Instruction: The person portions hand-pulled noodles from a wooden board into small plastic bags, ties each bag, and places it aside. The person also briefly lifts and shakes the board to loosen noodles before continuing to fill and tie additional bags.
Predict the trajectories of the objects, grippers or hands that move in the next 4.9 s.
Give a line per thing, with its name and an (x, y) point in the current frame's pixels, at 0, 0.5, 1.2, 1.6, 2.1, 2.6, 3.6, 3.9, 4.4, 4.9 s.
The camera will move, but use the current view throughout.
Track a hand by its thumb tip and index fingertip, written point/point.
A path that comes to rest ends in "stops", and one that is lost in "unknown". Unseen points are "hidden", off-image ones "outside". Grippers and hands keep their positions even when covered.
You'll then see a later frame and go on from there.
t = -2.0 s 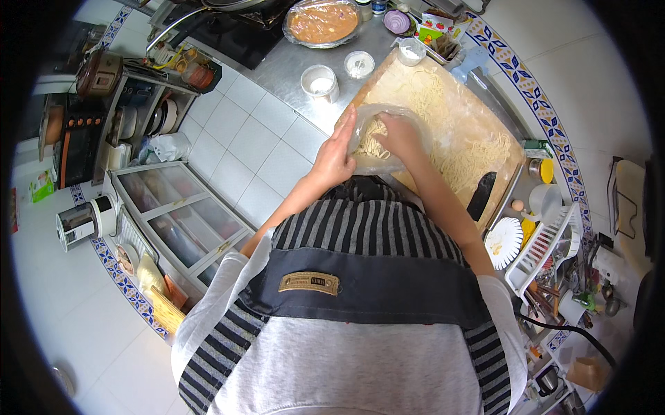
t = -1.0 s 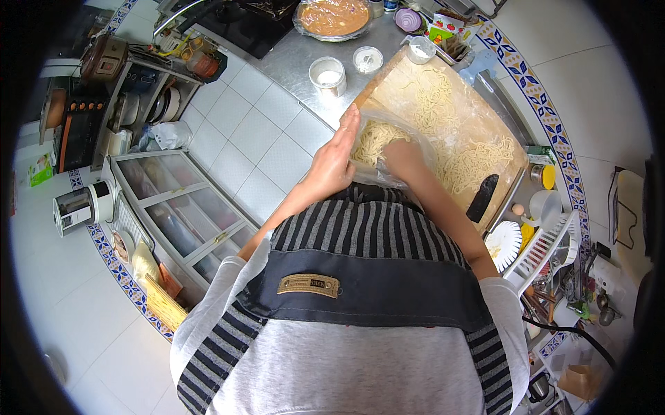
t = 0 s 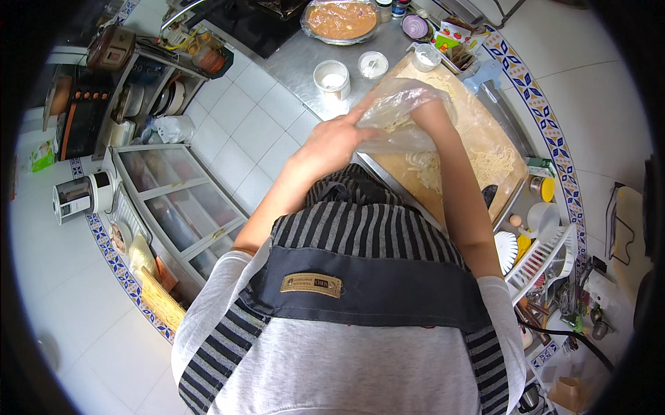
large clear plastic bag: (403, 116) (409, 114) (399, 120) (398, 126) (409, 124) (404, 122) (423, 110) (466, 124) (487, 132) (401, 67)
bunch of noodles: (400, 121) (405, 110) (389, 120) (386, 125) (527, 78) (542, 143) hidden hidden hidden hidden
left hand: (343, 138)/(379, 126) (367, 137)/(379, 94) (368, 140)/(370, 92) (367, 147)/(371, 101) (377, 140)/(381, 93) (371, 133)/(377, 85) (373, 128)/(373, 108) (425, 108)/(431, 93) (503, 106)/(494, 102) (325, 34)/(352, 35)
right hand: (404, 96)/(402, 91) (438, 78)/(430, 76) (407, 121)/(407, 111) (394, 119)/(396, 113) (573, 63)/(566, 44) (564, 127)/(559, 122) (423, 104)/(411, 99) (515, 123)/(508, 105) (488, 147)/(483, 132) (448, 108)/(433, 100)

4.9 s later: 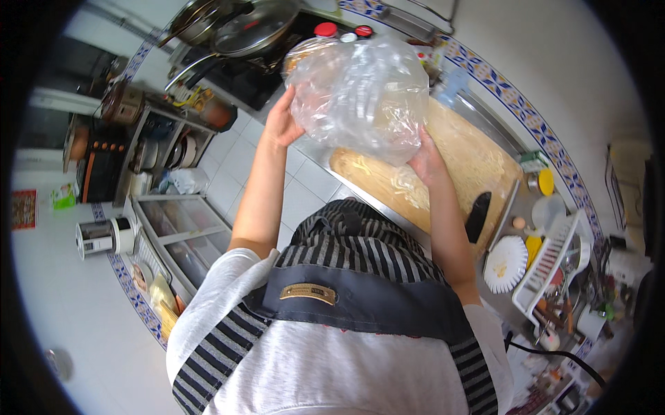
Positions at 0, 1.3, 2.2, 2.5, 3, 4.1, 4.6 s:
large clear plastic bag: (359, 99) (284, 76) (263, 127) (263, 113) (280, 90) (281, 104) (281, 104)
roll of plastic bags: hidden hidden hidden hidden (457, 284) (475, 261) (462, 193)
metal kitchen drawer: hidden hidden (474, 324) (464, 308) (464, 308) (464, 308) hidden
left hand: (292, 84)/(316, 80) (285, 114)/(274, 98) (275, 162)/(239, 159) (275, 122)/(256, 121) (289, 99)/(288, 98) (478, 257)/(485, 241) (474, 210)/(470, 190)
right hand: (416, 126)/(403, 122) (459, 253)/(469, 246) (440, 313)/(453, 298) (440, 320)/(453, 305) (446, 305)/(454, 297) (487, 257)/(462, 266) (467, 213)/(470, 209)

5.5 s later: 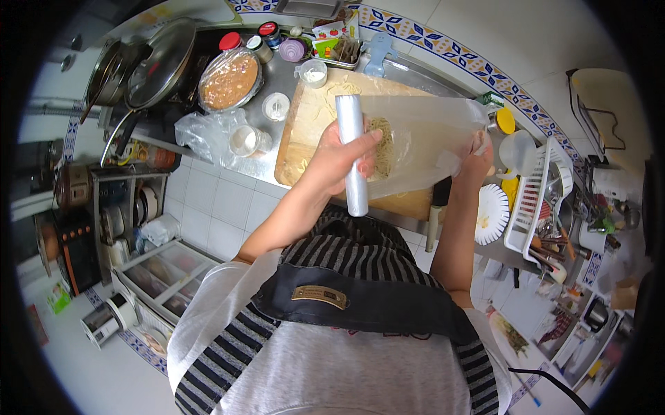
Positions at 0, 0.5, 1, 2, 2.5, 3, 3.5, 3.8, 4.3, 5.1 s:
roll of plastic bags: (353, 156) (407, 85) (402, 74) stops
small clear plastic bag: (426, 143) (499, 199) (468, 161) (382, 149) (392, 171) (390, 171) (390, 156) (393, 152) (389, 152) (360, 138)
left hand: (378, 136)/(368, 130) (411, 99)/(406, 79) (431, 93)/(426, 90) (388, 137)/(384, 137) (394, 141)/(390, 148) (387, 137)/(387, 143) (392, 145)/(391, 141) (390, 143)/(392, 141) (390, 144)/(390, 142) (321, 128)/(320, 126)
right hand: (479, 133)/(473, 125) (542, 196)/(538, 195) (471, 135)/(467, 136) (398, 133)/(397, 132) (400, 131)/(398, 140) (402, 139)/(397, 138) (395, 149)/(398, 146) (397, 146)/(401, 145) (395, 150)/(398, 146) (392, 154)/(397, 146)

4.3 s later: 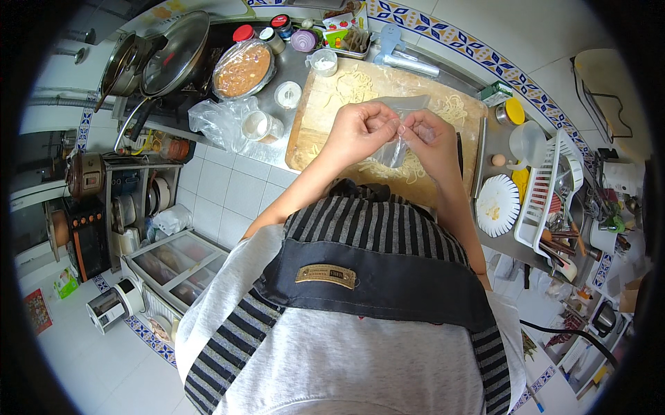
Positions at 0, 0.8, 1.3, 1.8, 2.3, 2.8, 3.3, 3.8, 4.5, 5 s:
small clear plastic bag: (395, 132) (368, 121) (324, 161) (318, 169) (331, 133) (329, 137) (319, 136) (320, 127) (334, 125) (322, 112)
bunch of noodles: hidden hidden hidden (399, 114) (428, 79) (384, 8) (315, 136) (343, 125) (335, 125) (329, 117)
left hand: (395, 124)/(396, 122) (330, 111)/(329, 109) (282, 159)/(280, 151) (287, 158)/(288, 156) (312, 144)/(318, 118) (311, 151)/(311, 122) (309, 156)/(305, 124) (287, 152)/(289, 120) (314, 149)/(311, 108) (289, 139)/(285, 95)
right hand: (401, 130)/(404, 126) (400, 138)/(404, 130) (368, 146)/(364, 129) (395, 109)/(393, 94) (433, 75)/(426, 67) outside (315, 138)/(310, 134) (364, 117)/(361, 116) (354, 115)/(354, 114) (368, 122)/(356, 107)

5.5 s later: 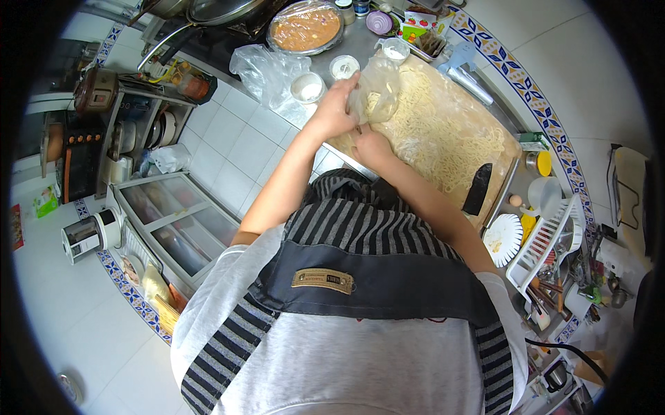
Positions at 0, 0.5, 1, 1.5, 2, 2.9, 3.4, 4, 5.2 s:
small clear plastic bag: (376, 91) (370, 100) (374, 104) (371, 112) (371, 119) (381, 118) (378, 121) (360, 122) (358, 123)
bunch of noodles: (376, 102) (372, 109) (368, 108) (367, 117) (368, 126) (374, 125) (372, 125) (360, 127) (352, 133)
few noodle strands: hidden hidden hidden hidden (429, 119) (527, 59) (482, 14) hidden hidden
left hand: (350, 112)/(357, 73) (350, 131)/(355, 86) (336, 130)/(332, 82) (335, 131)/(340, 89) (328, 139)/(343, 124) (351, 142)/(359, 109) (348, 138)/(350, 106) (319, 127)/(329, 98) (342, 119)/(342, 99)
right hand: (357, 146)/(360, 138) (384, 108)/(384, 106) (422, 93)/(420, 83) (427, 109)/(421, 89) (426, 120)/(430, 113) (578, 69)/(555, 47) (564, 30)/outside (423, 124)/(420, 122) (382, 137)/(385, 134)

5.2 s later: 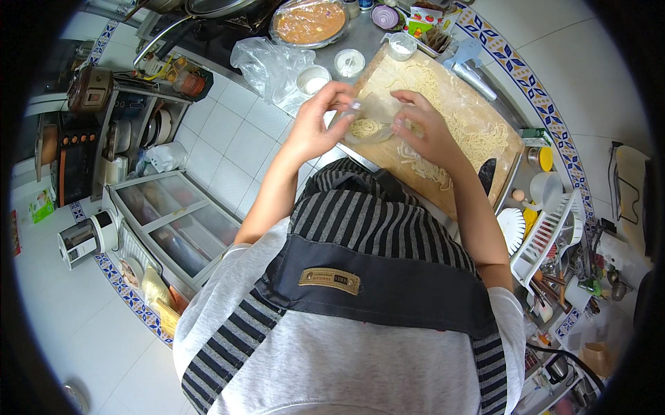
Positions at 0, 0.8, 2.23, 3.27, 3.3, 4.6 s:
small clear plastic bag: (370, 117) (419, 114) (369, 120) (392, 118) (392, 118) (375, 124)
bunch of noodles: (364, 128) hidden (367, 146) (401, 119) (403, 119) (378, 121)
left hand: (353, 113)/(354, 93) (419, 144)/(436, 137) (365, 110)/(370, 115) (365, 77)/(370, 79) (365, 76)/(371, 77) (348, 115)/(351, 116)
right hand: (394, 132)/(397, 129) (432, 63)/(431, 69) (387, 111)/(378, 117) (391, 127)/(388, 106) (394, 124)/(391, 104) (403, 98)/(400, 92)

